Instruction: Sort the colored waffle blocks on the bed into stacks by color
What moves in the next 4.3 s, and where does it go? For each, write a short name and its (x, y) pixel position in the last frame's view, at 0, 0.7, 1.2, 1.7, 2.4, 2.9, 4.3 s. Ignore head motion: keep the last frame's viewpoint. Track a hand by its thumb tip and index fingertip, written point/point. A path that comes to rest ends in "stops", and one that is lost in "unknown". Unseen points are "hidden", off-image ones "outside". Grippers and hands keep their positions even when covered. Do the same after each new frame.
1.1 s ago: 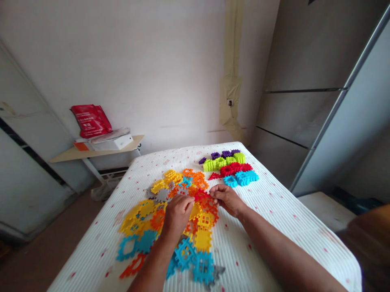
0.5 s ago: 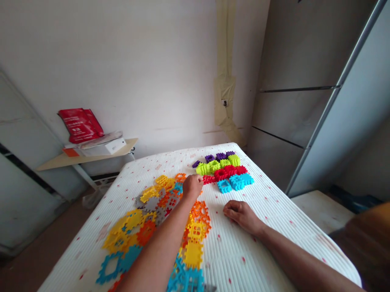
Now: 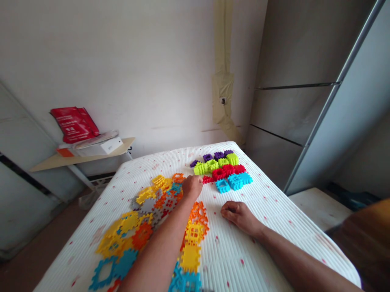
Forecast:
left hand: (199, 182)/(201, 182) (182, 184)/(188, 183) (152, 228)/(162, 225) (156, 220)/(163, 217) (157, 215)/(162, 215) (153, 216)/(155, 217) (149, 221)/(150, 223)
right hand: (223, 213)/(224, 218) (222, 214)/(223, 219) (207, 216)/(207, 220) (191, 223)/(190, 223) (191, 222)/(191, 224) (191, 222)/(192, 224) (192, 221)/(194, 225)

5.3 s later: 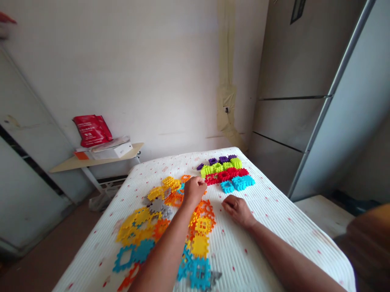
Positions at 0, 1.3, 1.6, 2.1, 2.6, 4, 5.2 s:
blue four-pane window waffle block: (185, 261) (185, 261) (185, 261) (185, 261) (185, 261) (176, 256) (169, 243)
blue four-pane window waffle block: (200, 273) (200, 273) (200, 273) (200, 273) (200, 273) (191, 268) (186, 239)
yellow four-pane window waffle block: (204, 225) (204, 225) (204, 225) (204, 225) (204, 225) (201, 222) (205, 213)
left hand: (202, 185)/(204, 186) (205, 182)/(207, 184) (205, 182)/(208, 183) (181, 169)/(184, 165) unknown
right hand: (224, 203)/(224, 209) (228, 203)/(227, 208) (228, 203)/(227, 208) (228, 203)/(227, 209) (226, 204)/(227, 209) (192, 291)/(177, 263) (214, 195)/(212, 196)

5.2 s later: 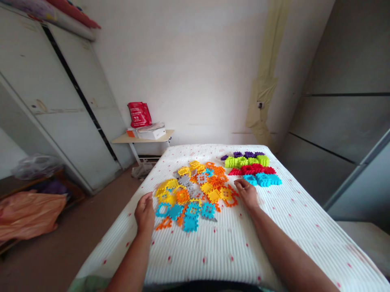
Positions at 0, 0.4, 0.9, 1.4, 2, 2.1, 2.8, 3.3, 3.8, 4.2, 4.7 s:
solid yellow square waffle block: (207, 187) (207, 187) (207, 187) (207, 187) (228, 192) (231, 192) (257, 198) (257, 202) (263, 199) (283, 193) (280, 191)
right hand: (236, 182)/(233, 184) (234, 184)/(231, 186) (234, 186)/(230, 187) (220, 191)/(218, 187) (207, 190)/(206, 190) (207, 187)/(206, 188) (259, 190)/(254, 192) (262, 197)/(262, 193) (263, 202)/(267, 197) (282, 196)/(286, 191) (279, 193)/(283, 190)

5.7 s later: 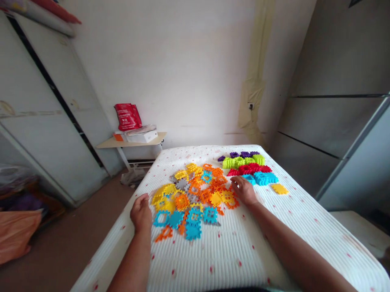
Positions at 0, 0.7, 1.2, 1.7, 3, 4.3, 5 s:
solid yellow square waffle block: (216, 199) (216, 199) (216, 199) (216, 199) (216, 199) (234, 193) (251, 198)
left hand: (147, 198)/(147, 195) (146, 198)/(147, 195) (153, 201)/(158, 196) (145, 201)/(146, 198) stops
right hand: (233, 183)/(230, 182) (230, 191)/(227, 193) (230, 189)/(227, 190) (216, 176)/(219, 174) (244, 188)/(239, 188) (241, 190)/(232, 187) (250, 204)/(253, 198)

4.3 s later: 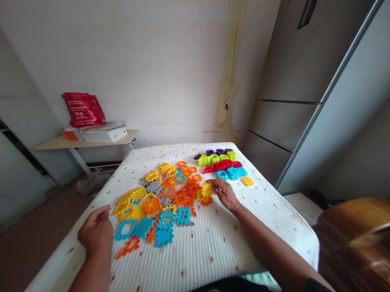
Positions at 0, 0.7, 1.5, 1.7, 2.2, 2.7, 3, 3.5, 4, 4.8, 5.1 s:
solid yellow square waffle block: (207, 190) (224, 193) (248, 180) (246, 181) (248, 181) stops
blue four-pane window waffle block: (167, 220) (167, 220) (167, 220) (167, 220) (167, 220) (167, 220) (166, 214) (188, 188) (194, 188) (196, 191) (198, 192)
left hand: (108, 211)/(108, 206) (107, 212)/(110, 206) (107, 211)/(110, 208) (107, 212)/(110, 208) (110, 212)/(115, 206) (169, 228)/(165, 223) (165, 222)/(162, 223) (186, 192)/(185, 190) (193, 193)/(188, 185) (193, 195)/(188, 196) (194, 195)/(189, 194)
right hand: (214, 187)/(206, 184) (223, 198)/(226, 192) (247, 182)/(249, 178) (246, 183)/(249, 179) (245, 184)/(251, 180) (248, 179)/(248, 175) (249, 179)/(248, 175) (225, 187)/(221, 185) (205, 194)/(200, 189) (196, 202)/(198, 185) (198, 198)/(200, 182)

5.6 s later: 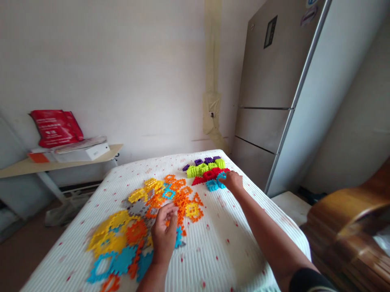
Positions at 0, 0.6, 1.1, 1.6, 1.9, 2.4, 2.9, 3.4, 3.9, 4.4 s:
blue four-pane window waffle block: (179, 237) (179, 237) (179, 237) (173, 239) (176, 223) (190, 210) (188, 216) (187, 214) (221, 177) (220, 179)
left hand: (175, 212)/(173, 207) (171, 212)/(169, 206) (162, 251)/(168, 244) (162, 248)/(174, 238) (172, 232)/(176, 218) (187, 216)/(188, 206) (181, 216)/(182, 208) (182, 213)/(178, 206) (177, 213)/(174, 205) (177, 215)/(177, 206)
right hand: (221, 179)/(226, 178) (218, 177)/(225, 175) (214, 203)/(213, 206) (211, 206)/(214, 212) (210, 205)/(212, 211) (194, 208)/(194, 202) (190, 218)/(190, 209) (186, 227)/(183, 212) (221, 177)/(223, 174) (219, 179)/(223, 178)

